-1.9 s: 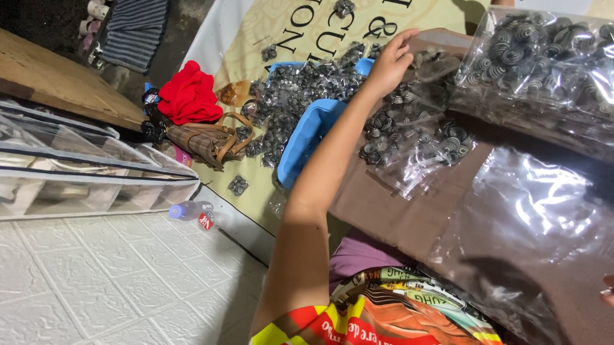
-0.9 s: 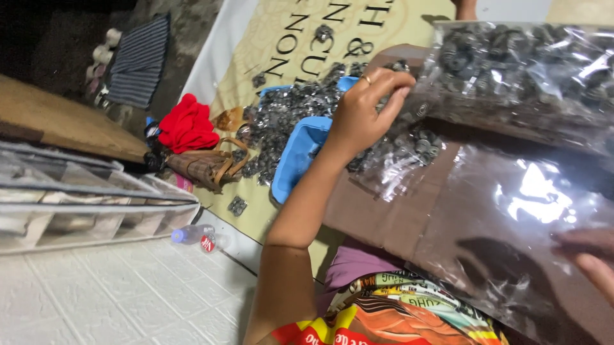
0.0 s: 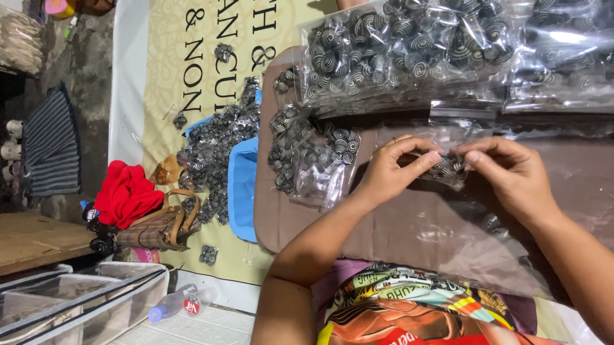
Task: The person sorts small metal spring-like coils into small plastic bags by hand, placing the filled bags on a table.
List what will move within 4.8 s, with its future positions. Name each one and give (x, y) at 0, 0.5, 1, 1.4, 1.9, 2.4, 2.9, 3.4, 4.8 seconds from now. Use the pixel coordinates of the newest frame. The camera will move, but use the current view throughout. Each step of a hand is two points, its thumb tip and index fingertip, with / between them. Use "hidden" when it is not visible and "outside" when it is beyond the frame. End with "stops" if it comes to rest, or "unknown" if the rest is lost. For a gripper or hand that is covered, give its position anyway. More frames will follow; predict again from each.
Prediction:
small clear bag of dark spiral pieces: (448, 161) (443, 164) (440, 166) (442, 165) (451, 150) (450, 163) (447, 162) (454, 159) (453, 139)
left hand: (435, 158)/(437, 149) (431, 153)/(437, 146) (431, 149)/(432, 144) (437, 152)/(435, 147) (436, 151)/(439, 144) (433, 179)/(439, 173) (444, 174)/(435, 154) (445, 173)/(439, 162) (430, 159)/(438, 154)
right hand: (468, 155)/(462, 154) (462, 157)/(460, 149) (459, 161)/(457, 154) (459, 159)/(457, 150) (466, 152)/(465, 152) (469, 180)/(469, 174) (465, 168)/(471, 150) (469, 163)/(474, 136) (464, 154)/(463, 144)

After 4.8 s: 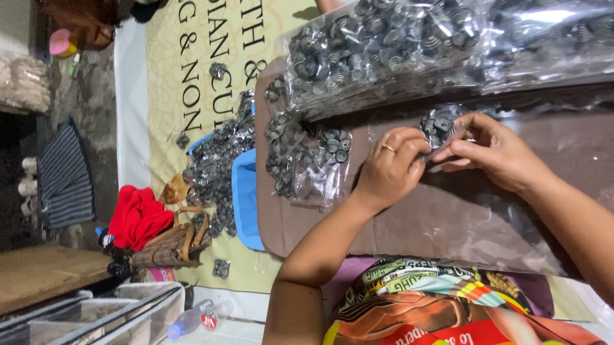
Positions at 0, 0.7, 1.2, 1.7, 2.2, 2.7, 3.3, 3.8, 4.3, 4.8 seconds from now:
small clear bag of dark spiral pieces: (438, 132) (597, 152) outside outside (567, 161) (482, 148) (445, 143) (397, 141) (373, 139) (368, 125)
large clear plastic bag: (480, 196) (480, 196) (516, 183) (516, 178) (512, 173) (509, 178) (493, 175) (490, 180) (475, 173) (463, 175)
left hand: (418, 154)/(424, 148) (432, 214)/(462, 158) (597, 168)/(591, 159) outside/(613, 178) (477, 234)/(468, 180) (473, 241)/(467, 182) (416, 217)/(393, 161) (418, 224)/(390, 167) stops

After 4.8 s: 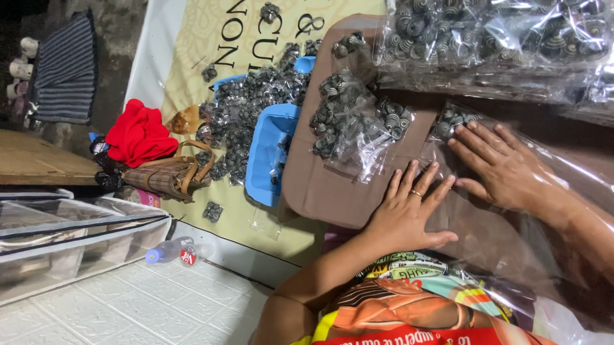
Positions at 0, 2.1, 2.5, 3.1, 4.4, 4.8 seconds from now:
small clear bag of dark spiral pieces: (453, 124) (420, 127) stops
small clear bag of dark spiral pieces: hidden (334, 78) (344, 53) (482, 155) (489, 140) (488, 148)
large clear plastic bag: (523, 206) (496, 199) stops
left hand: (454, 240)/(451, 177) (325, 86)/(326, 81) (317, 73)/(324, 77) (477, 165)/(486, 133) (471, 151)/(475, 146) (463, 157)/(462, 136)

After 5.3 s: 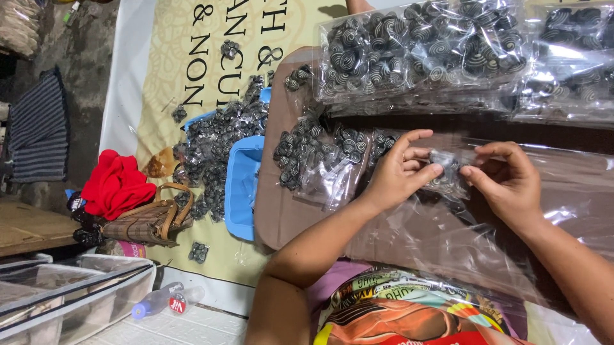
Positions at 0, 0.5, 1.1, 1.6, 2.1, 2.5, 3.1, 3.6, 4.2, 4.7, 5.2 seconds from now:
small clear bag of dark spiral pieces: (448, 172) (456, 163) (440, 159) (589, 215) outside outside (494, 211) (430, 204) (411, 193) (399, 191) (392, 178)
large clear plastic bag: (485, 218) (485, 218) (485, 218) (485, 218) (487, 210) (495, 211) (500, 207) (475, 202) (468, 199) stops
left hand: (440, 171)/(432, 135) (437, 167)/(436, 134) (439, 169)/(430, 130) (447, 202)/(461, 165) (581, 241)/(572, 212) (581, 225)/(578, 220) (481, 230)/(484, 196) (403, 238)/(382, 183) (396, 234)/(369, 177) (399, 237)/(367, 177) (401, 237)/(368, 176)
right hand: (464, 170)/(479, 153) (472, 171)/(474, 163) (474, 180)/(476, 144) unknown

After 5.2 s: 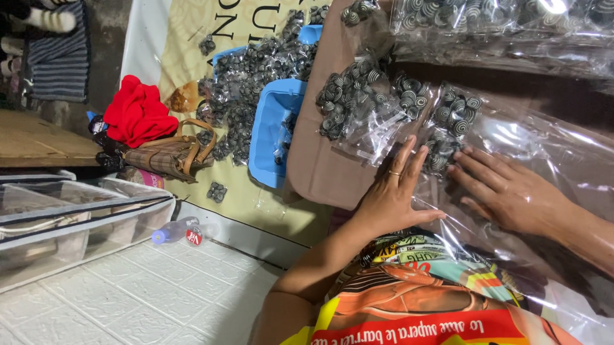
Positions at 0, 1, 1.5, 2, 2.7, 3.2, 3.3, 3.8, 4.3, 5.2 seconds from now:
small clear bag of dark spiral pieces: (441, 153) (436, 138) (431, 136) stops
small clear bag of dark spiral pieces: hidden hidden hidden hidden hidden (335, 117) (335, 117) (331, 114) (474, 201) (487, 197)
left hand: (443, 218)/(424, 147) (444, 212)/(432, 143) (445, 207)/(434, 143) (419, 166)/(424, 136) (429, 174)/(433, 145) (364, 156)/(354, 135) (356, 139)/(340, 106) (314, 98)/(319, 96) (449, 172)/(456, 177) (479, 194)/(478, 140)
right hand: (464, 204)/(453, 169) (463, 181)/(450, 144) outside unknown

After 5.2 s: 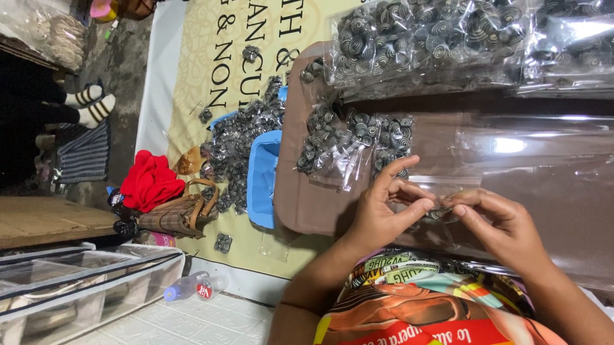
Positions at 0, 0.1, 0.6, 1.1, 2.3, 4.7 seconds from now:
small clear bag of dark spiral pieces: (438, 205) (440, 208) (439, 204) (436, 200) (447, 218) outside
left hand: (429, 203)/(417, 159) (430, 203)/(416, 155) (432, 198)/(413, 150) (431, 194)/(412, 148) (431, 214)/(441, 205) unknown
right hand: (458, 210)/(449, 209) (461, 206)/(456, 205) (465, 199)/(458, 199) (458, 206)/(451, 199) (466, 215)/(455, 209) outside

